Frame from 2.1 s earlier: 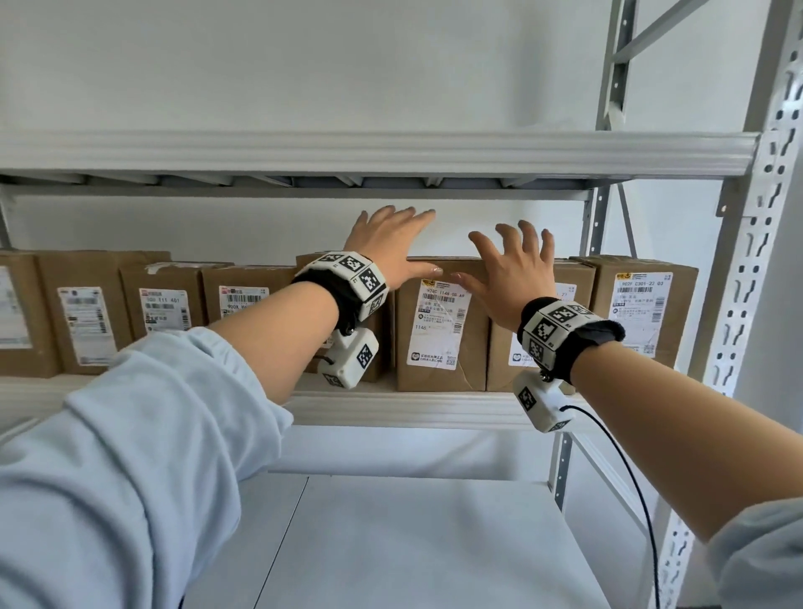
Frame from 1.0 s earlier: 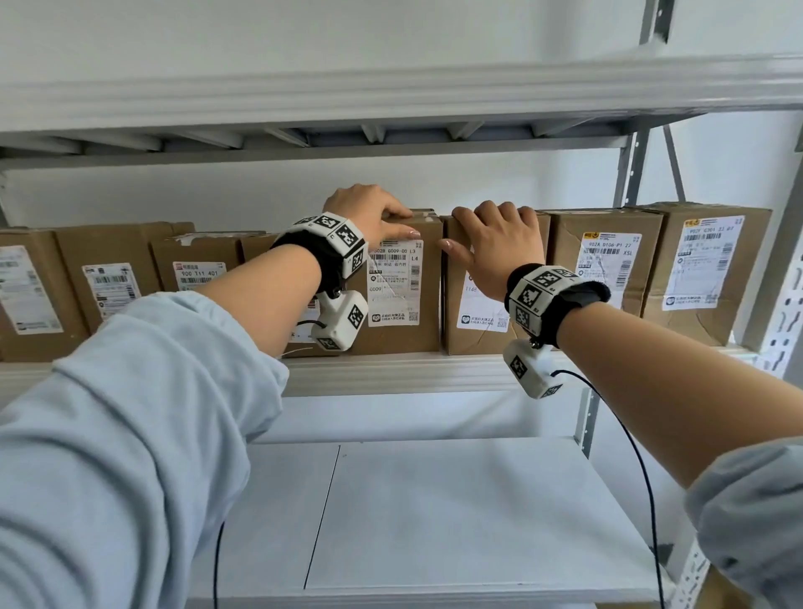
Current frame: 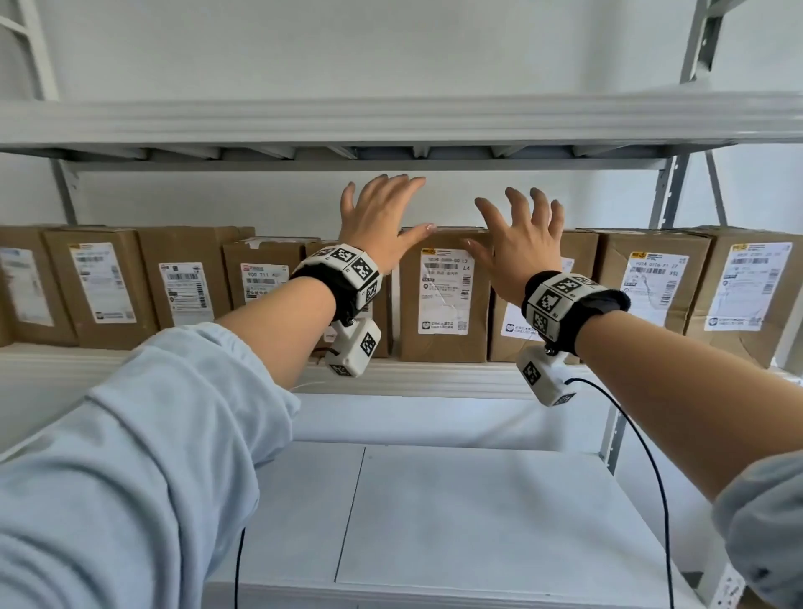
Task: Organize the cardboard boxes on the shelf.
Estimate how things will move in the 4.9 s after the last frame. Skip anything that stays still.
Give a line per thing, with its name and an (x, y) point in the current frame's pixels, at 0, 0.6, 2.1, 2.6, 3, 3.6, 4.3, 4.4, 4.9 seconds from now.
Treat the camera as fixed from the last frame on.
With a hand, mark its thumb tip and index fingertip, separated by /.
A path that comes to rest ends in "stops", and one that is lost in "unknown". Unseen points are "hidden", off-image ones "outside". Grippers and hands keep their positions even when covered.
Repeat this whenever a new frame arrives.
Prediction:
small taped cardboard box with red-logo label: (266, 279) (266, 279) (266, 279) (267, 301) (274, 302) (268, 297) (263, 298) stops
small cardboard box with red-logo label: (351, 308) (346, 297) (354, 301) (346, 302) (346, 304) (346, 286) stops
left hand: (432, 222)/(418, 178) (374, 277)/(363, 223) (309, 233)/(306, 211) (300, 271)/(302, 249) (310, 268)/(311, 245) (232, 206)/(244, 190) (200, 263)/(227, 234) (206, 260)/(226, 230) (213, 257)/(223, 225)
right hand: (470, 241)/(483, 204) (406, 241)/(423, 233) (365, 219)/(386, 206) (339, 232)/(360, 248) (336, 232)/(360, 247) (306, 208)/(329, 210) (245, 233)/(271, 248) stops

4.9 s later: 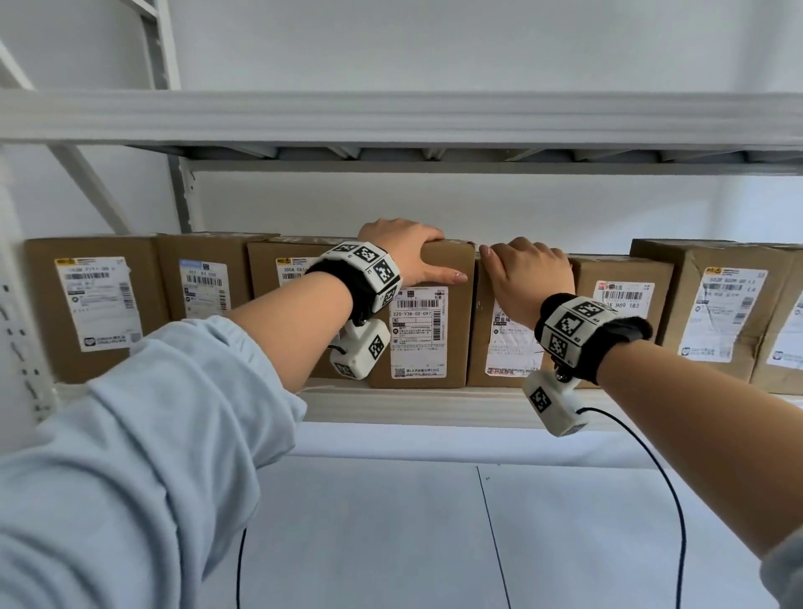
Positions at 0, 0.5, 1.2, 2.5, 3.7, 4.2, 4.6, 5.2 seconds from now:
cardboard box with blue-striped label: (207, 286) (207, 286) (204, 303) (196, 298) stops
cardboard box with purple-logo label: (422, 314) (404, 319) (404, 319) (409, 318) (408, 317) (401, 316) (398, 316) (363, 305)
small taped cardboard box with red-logo label: (514, 324) (510, 305) (510, 305) (503, 327) (497, 324) (492, 325) (492, 330) (451, 302)
left hand: (470, 277)/(443, 238) (299, 206)/(286, 195) (247, 273)/(264, 237) (413, 328)/(425, 241) (422, 324)/(436, 236) (417, 321)/(432, 236) (419, 313)/(435, 235) (371, 283)/(371, 185)
right hand: (486, 249)/(497, 269) (360, 219)/(383, 213) (274, 270)/(310, 240) (487, 254)/(493, 263) (482, 273)/(515, 260) (472, 269)/(513, 263) (478, 270)/(515, 264) (395, 228)/(430, 196)

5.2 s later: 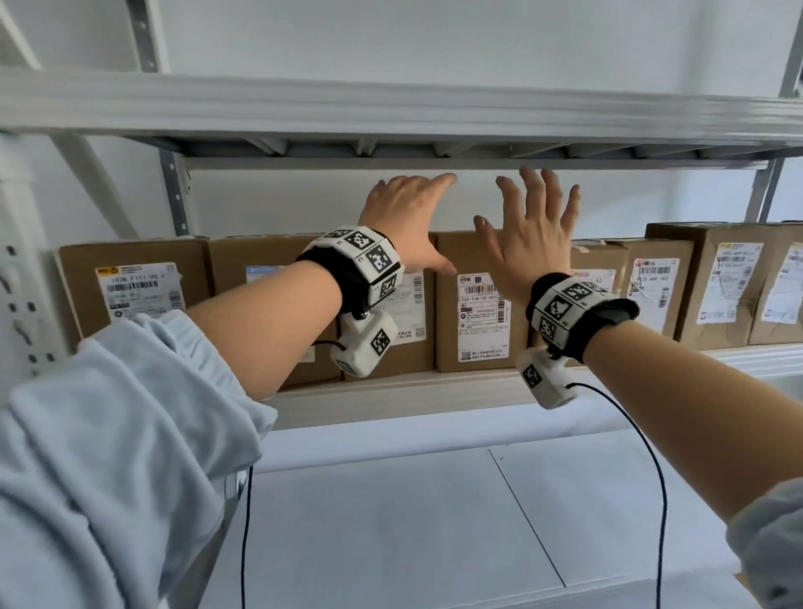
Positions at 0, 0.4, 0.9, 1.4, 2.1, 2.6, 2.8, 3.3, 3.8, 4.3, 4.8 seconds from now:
wide cardboard box with yellow-logo label: (138, 295) (138, 295) (128, 322) (119, 325) (117, 326) (124, 326) (121, 324) (104, 314) stops
cardboard box with blue-striped label: (270, 308) (270, 308) (282, 314) (276, 317) (289, 312) stops
left hand: (457, 273)/(447, 178) (312, 276)/(297, 169) (208, 297)/(178, 233) (190, 271)/(181, 238) (195, 259)/(184, 239) (201, 259)/(188, 240) (199, 261)/(186, 242) (293, 264)/(276, 213) (321, 261)/(297, 237) stops
right hand: (484, 218)/(505, 187) (303, 224)/(327, 202) (203, 244)/(257, 243) (189, 248)/(244, 243) (294, 178)/(337, 214) (331, 222)/(373, 241) (343, 227)/(370, 244) (311, 219)/(350, 232) (312, 211)/(356, 238) (364, 283)/(346, 234) (364, 294)/(347, 236)

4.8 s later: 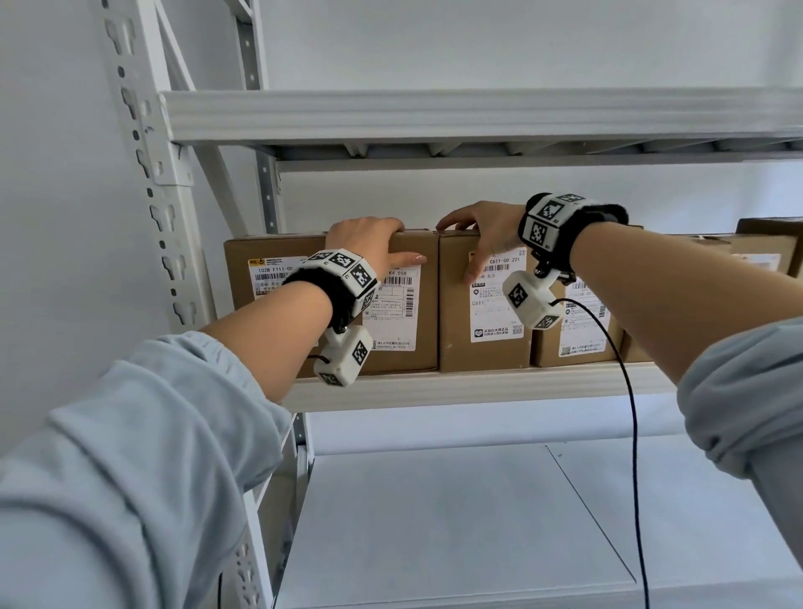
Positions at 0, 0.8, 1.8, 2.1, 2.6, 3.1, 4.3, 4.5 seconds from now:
wide cardboard box with yellow-logo label: (274, 291) (289, 307) (282, 303) stops
cardboard box with purple-logo label: (583, 308) (583, 308) (596, 302) (599, 303) (608, 300) (593, 292) (573, 284) (573, 284)
small taped cardboard box with red-logo label: (665, 308) (665, 308) (665, 308) (665, 308) (665, 308) (684, 307) (693, 301) (693, 301)
left hand: (424, 254)/(400, 236) (308, 229)/(287, 254) (564, 247)/(560, 205) (564, 254)/(556, 234) (616, 256)/(607, 210) (684, 271)/(675, 228) (715, 336)/(706, 266) (734, 293)/(731, 220)
right hand: (463, 285)/(441, 231) (396, 290)/(405, 233) (584, 224)/(575, 232) (578, 226)/(567, 226) (699, 212)/(701, 202) (715, 249)/(704, 239) (764, 313)/(761, 276) (751, 284)/(753, 210)

